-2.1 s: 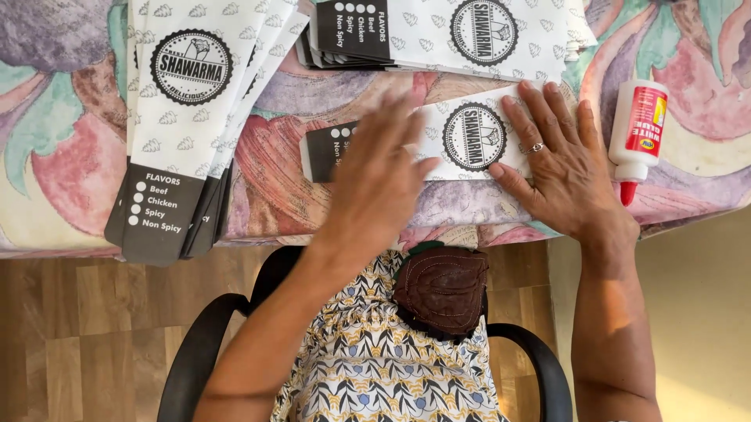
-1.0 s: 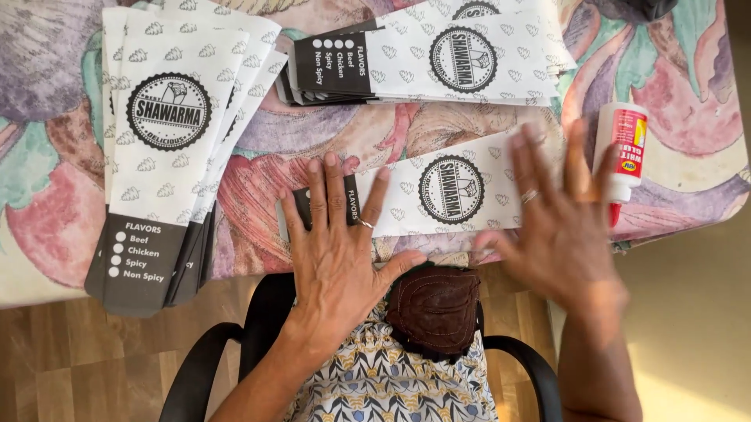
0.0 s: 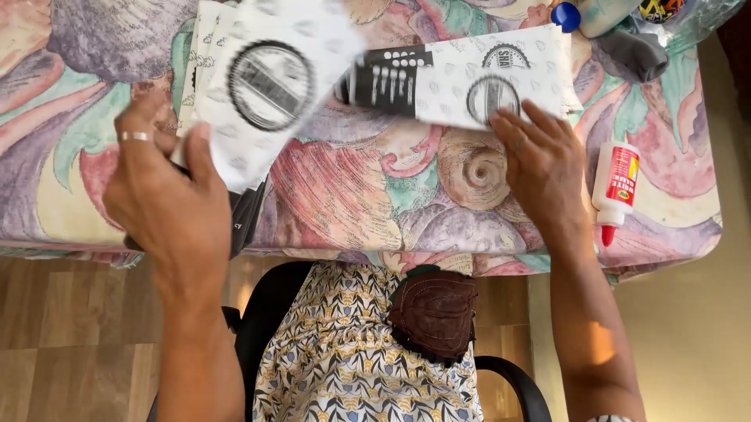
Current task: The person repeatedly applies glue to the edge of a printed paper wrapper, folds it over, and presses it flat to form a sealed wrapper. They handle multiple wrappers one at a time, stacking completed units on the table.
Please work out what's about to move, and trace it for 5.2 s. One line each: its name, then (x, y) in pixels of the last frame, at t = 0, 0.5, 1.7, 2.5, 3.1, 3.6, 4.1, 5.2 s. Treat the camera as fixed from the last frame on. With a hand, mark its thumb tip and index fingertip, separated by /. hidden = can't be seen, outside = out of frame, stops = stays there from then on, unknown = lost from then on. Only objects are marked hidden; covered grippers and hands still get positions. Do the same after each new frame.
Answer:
white glue bottle with red nozzle: (617, 185) (617, 185) (619, 223) (425, 211) (619, 190) stops
printed shawarma paper wrapper: (464, 94) (480, 76) stops
printed shawarma paper wrapper: (252, 115) (448, 184) (451, 189) (452, 184) (449, 185) stops
left hand: (210, 129)/(168, 104) (398, 222)/(406, 204) (396, 189)/(395, 180) (397, 181)/(392, 188) (395, 226)/(405, 215) (405, 221)/(406, 214) (408, 218)/(404, 218) (415, 210)/(359, 159)
right hand: (499, 133)/(491, 119) (594, 192)/(614, 184) (597, 231)/(633, 221) (421, 224)/(444, 195) (556, 207)/(559, 204) (523, 215)/(526, 217) (502, 201)/(497, 188) (482, 216)/(513, 131)

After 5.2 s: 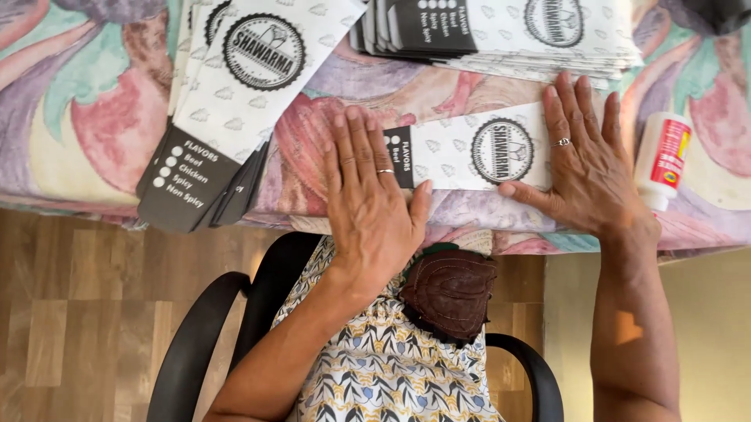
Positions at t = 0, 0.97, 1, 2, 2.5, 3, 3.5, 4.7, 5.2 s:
white glue bottle with red nozzle: (664, 159) (664, 159) (664, 159) (664, 159) (673, 179) (694, 204) (698, 198) (688, 162) (682, 170)
printed shawarma paper wrapper: (467, 152) (477, 152) (478, 153) (502, 122) (515, 29) stops
printed shawarma paper wrapper: (244, 86) (244, 86) (244, 86) (241, 99) (472, 152) (479, 142) stops
left hand: (430, 178)/(370, 119) (439, 180)/(423, 118) (439, 180)/(423, 119) (209, 105)/(189, 77) (426, 186)/(430, 164) (417, 147)/(415, 159) (441, 131)/(439, 109) (411, 170)/(410, 180) (419, 176)/(428, 176)
right hand: (506, 188)/(551, 89) (489, 267)/(535, 170) (503, 265)/(552, 171) (516, 145)/(515, 134) (655, 187)/(687, 161) (673, 208)/(722, 203) (683, 198)/(723, 207) (701, 147)/(735, 153) (558, 185)/(559, 184)

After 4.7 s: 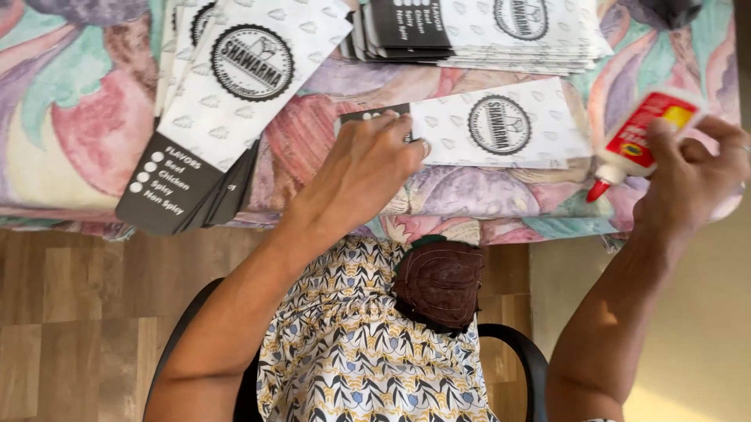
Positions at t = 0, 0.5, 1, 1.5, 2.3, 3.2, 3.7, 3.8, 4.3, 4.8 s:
white glue bottle with red nozzle: (648, 136) (641, 138) (641, 138) (641, 138) (641, 138) (715, 159) (645, 165) (659, 170) (531, 152) (513, 139)
printed shawarma paper wrapper: (465, 128) (464, 123) (462, 120) (469, 125) (509, 20) (501, 38) stops
printed shawarma paper wrapper: (229, 95) (229, 95) (229, 95) (229, 95) (410, 110) (459, 130) (463, 133) (464, 134) (469, 127) (465, 120)
left hand: (397, 153)/(397, 162) (405, 160)/(413, 159) (410, 178)/(420, 155) (427, 163)/(407, 134) (357, 126)/(338, 114) (419, 161)/(408, 157) (414, 125)/(406, 123) (415, 122)/(407, 122) (422, 113)/(406, 123) (416, 137)/(413, 133)
right hand: (658, 121)/(687, 124) (534, 160)/(535, 158) (460, 136)/(455, 88) (514, 140)/(531, 82) (517, 79)/(510, 45) (688, 164)/(707, 159) (626, 178)/(674, 180) (643, 180)/(710, 184) (514, 168)/(547, 140) (502, 154)/(534, 141)

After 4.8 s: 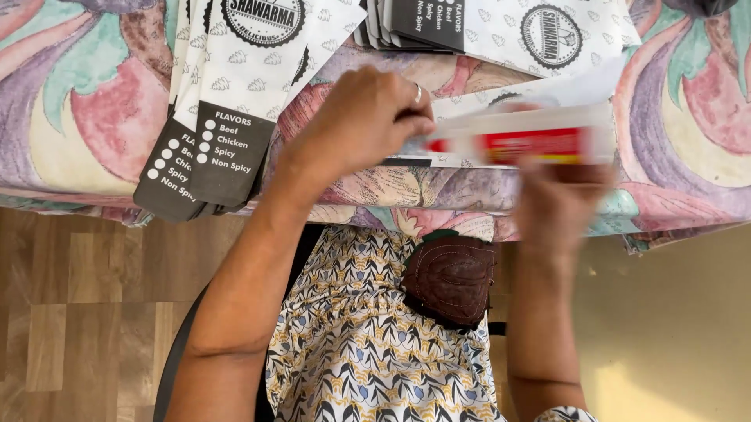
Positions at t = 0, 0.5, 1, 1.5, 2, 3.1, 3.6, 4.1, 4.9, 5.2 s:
white glue bottle with red nozzle: (530, 138) (701, 135) (701, 135) (701, 135) (701, 135) (701, 135) (708, 157) (683, 168) (565, 152) (462, 138)
printed shawarma paper wrapper: (481, 117) (486, 136) (485, 135) (489, 135) (487, 137) (543, 15) stops
printed shawarma paper wrapper: (250, 56) (250, 56) (250, 56) (250, 56) (250, 56) (250, 56) (493, 122) (494, 124) (494, 116) (495, 104)
left hand: (429, 135)/(426, 130) (434, 174)/(427, 169) (437, 176)/(434, 169) (387, 201)/(415, 163) (490, 204)/(467, 112) (336, 98)/(337, 67) (445, 150)/(439, 145) (440, 110)/(430, 106) (445, 96)/(421, 111) (433, 83)/(417, 93)
right hand: (519, 154)/(554, 141) (620, 153)/(628, 153) (561, 165)/(561, 166) (531, 157)/(541, 94) (536, 166)/(587, 92) (618, 138)/(627, 119) (675, 160)/(711, 157) (640, 182)/(713, 179) (539, 165)/(573, 161) (443, 152)/(467, 134)

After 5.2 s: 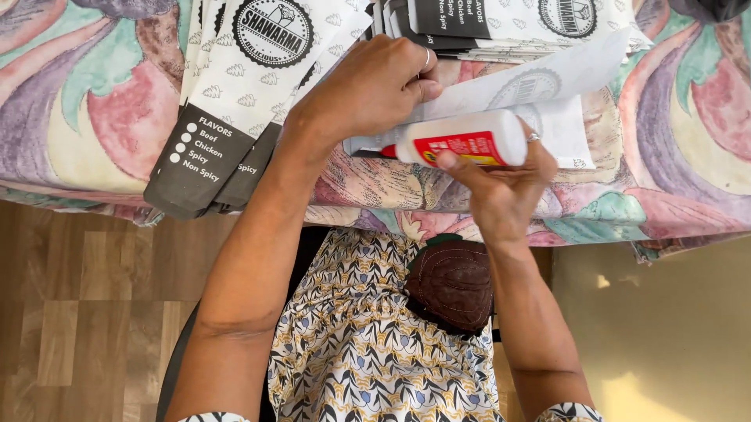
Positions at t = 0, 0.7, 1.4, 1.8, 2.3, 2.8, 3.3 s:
white glue bottle with red nozzle: (458, 142) (676, 144) stops
printed shawarma paper wrapper: (493, 108) (484, 135) (487, 129) (490, 135) (484, 147) (522, 38) (533, 24)
printed shawarma paper wrapper: (251, 69) (251, 69) (251, 69) (251, 69) (251, 69) (273, 63) (496, 131)
left hand: (432, 88)/(415, 98) (432, 179)/(438, 167) (432, 181)/(436, 162) (366, 205)/(378, 176) (445, 212)/(457, 190) (217, 87)/(208, 62) (450, 175)/(456, 146)
right hand: (440, 156)/(464, 138) (679, 135)/(717, 120) (513, 150)/(510, 129) (555, 154)/(573, 97) (619, 144)/(634, 82) (550, 70)/(542, 50) (681, 156)/(735, 122)

